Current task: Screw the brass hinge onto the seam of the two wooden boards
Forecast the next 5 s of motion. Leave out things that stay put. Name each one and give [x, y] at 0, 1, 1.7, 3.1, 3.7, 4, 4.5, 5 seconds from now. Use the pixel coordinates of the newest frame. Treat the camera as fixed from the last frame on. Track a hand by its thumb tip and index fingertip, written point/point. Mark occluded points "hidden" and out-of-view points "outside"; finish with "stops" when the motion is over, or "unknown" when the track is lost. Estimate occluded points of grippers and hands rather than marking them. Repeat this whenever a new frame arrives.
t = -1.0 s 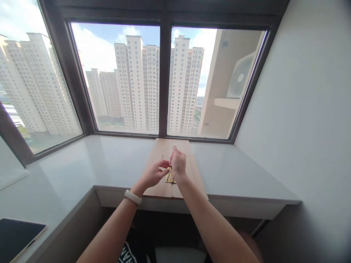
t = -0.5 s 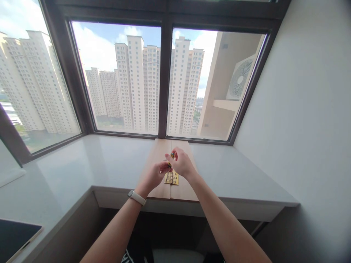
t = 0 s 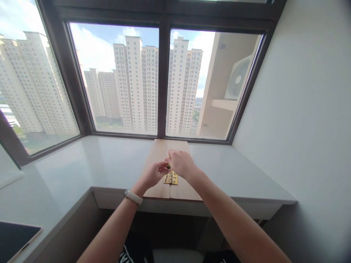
right hand: [168, 158]/[170, 158] [170, 162]/[168, 162] [169, 158]/[171, 160] [166, 158]/[172, 158] [172, 164]/[168, 164] [167, 157]/[173, 158] [172, 164]/[168, 163] [168, 159]/[172, 160]

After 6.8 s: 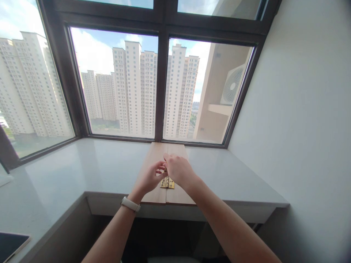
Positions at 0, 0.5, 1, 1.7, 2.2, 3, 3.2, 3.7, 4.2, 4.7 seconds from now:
yellow and black screwdriver: [166, 167] [166, 165] [165, 168] [166, 167] [166, 164] [166, 168] [166, 170] [176, 166] [184, 166] [194, 184]
left hand: [169, 173]/[170, 168] [168, 171]/[167, 169] [169, 172]/[171, 166] [169, 172]/[171, 168] [169, 172]/[167, 169] [164, 177]/[165, 172] [162, 182]/[164, 178] [164, 183]/[165, 182] [161, 173]/[162, 174] [157, 166]/[158, 165]
right hand: [167, 166]/[166, 164] [163, 164]/[166, 159] [169, 168]/[165, 166] [168, 166]/[166, 163] [163, 163]/[167, 161] [169, 169]/[164, 165] [171, 171]/[163, 164] [184, 164]/[179, 162] [190, 165]/[188, 163] [201, 186]/[201, 184]

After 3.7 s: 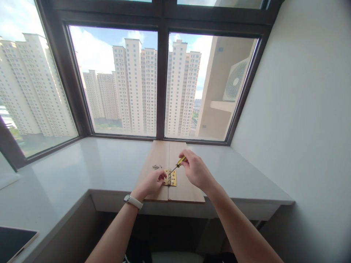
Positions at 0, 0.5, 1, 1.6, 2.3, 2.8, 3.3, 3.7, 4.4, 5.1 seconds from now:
yellow and black screwdriver: [178, 164] [185, 164] [196, 182] [188, 180] [184, 179] [185, 178] [182, 176] [175, 168] [173, 166] [172, 166]
left hand: [165, 181]/[167, 179] [163, 171]/[164, 172] [158, 164]/[160, 163] [156, 164]/[158, 164] [158, 170]/[160, 169] [158, 171]/[160, 171] [159, 172]/[161, 171] [163, 173]/[165, 171] [174, 171]/[174, 161] [175, 171]/[175, 164]
right hand: [185, 162]/[180, 159] [191, 163]/[190, 161] [203, 184]/[203, 182] [194, 182]/[194, 177] [188, 179]/[190, 174] [187, 177]/[189, 173] [183, 176]/[184, 171] [172, 167]/[174, 168] [174, 166]/[171, 160] [174, 165]/[172, 165]

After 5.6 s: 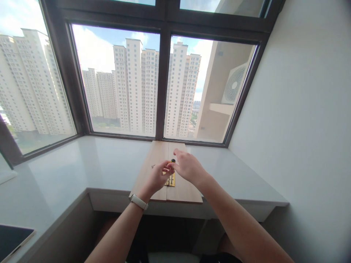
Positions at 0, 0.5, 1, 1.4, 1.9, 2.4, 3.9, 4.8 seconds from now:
right hand: [171, 164]/[174, 158] [173, 164]/[173, 165] [170, 164]/[176, 161] [172, 164]/[173, 166] [170, 164]/[176, 161] [176, 167]/[172, 167] [171, 163]/[177, 164] [171, 163]/[178, 163]

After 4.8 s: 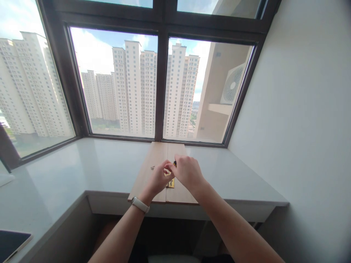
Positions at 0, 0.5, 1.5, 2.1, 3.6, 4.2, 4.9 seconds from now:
right hand: [169, 164]/[176, 164] [174, 166]/[172, 168] [178, 168]/[172, 168] [173, 165]/[174, 166] [171, 165]/[176, 163] [175, 167]/[170, 164] [177, 168]/[171, 165]

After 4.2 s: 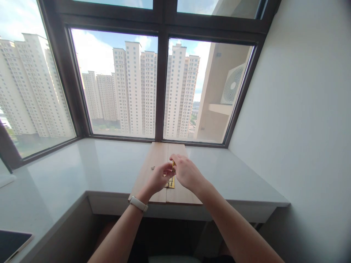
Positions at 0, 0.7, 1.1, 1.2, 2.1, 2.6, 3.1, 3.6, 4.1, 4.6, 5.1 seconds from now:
yellow and black screwdriver: [174, 167] [174, 169] [174, 170] [175, 169] [196, 180] [204, 190] [190, 185] [180, 186] [180, 186] [153, 185] [131, 183]
brass hinge: [168, 182] [168, 182] [168, 182] [168, 182] [168, 182] [168, 182] [168, 182] [168, 182] [168, 182] [140, 179] [119, 177]
light wooden board: [156, 171] [156, 171] [156, 171] [156, 171] [156, 171] [156, 171] [156, 171] [156, 171] [156, 171] [128, 170] [110, 169]
light wooden board: [181, 172] [181, 172] [181, 172] [181, 172] [181, 172] [181, 172] [181, 172] [181, 172] [181, 172] [154, 171] [136, 169]
pile of small screws: [153, 168] [153, 168] [153, 168] [153, 168] [153, 168] [153, 168] [153, 168] [153, 168] [153, 168] [131, 168] [112, 167]
left hand: [175, 173]/[177, 171] [176, 175]/[178, 171] [175, 183]/[175, 176] [173, 185]/[174, 182] [155, 165]/[156, 164] [153, 163]/[154, 163] [159, 169]/[160, 167] [140, 181]/[139, 176] [139, 184]/[137, 179] [110, 183]/[108, 181] [89, 181]/[86, 179]
right hand: [175, 168]/[170, 164] [177, 169]/[172, 165] [176, 167]/[173, 163] [177, 168]/[172, 163] [203, 181]/[202, 175] [211, 194]/[214, 190] [191, 188]/[193, 192] [185, 181]/[189, 185] [191, 185]/[191, 178] [166, 185]/[167, 179] [144, 183]/[145, 176]

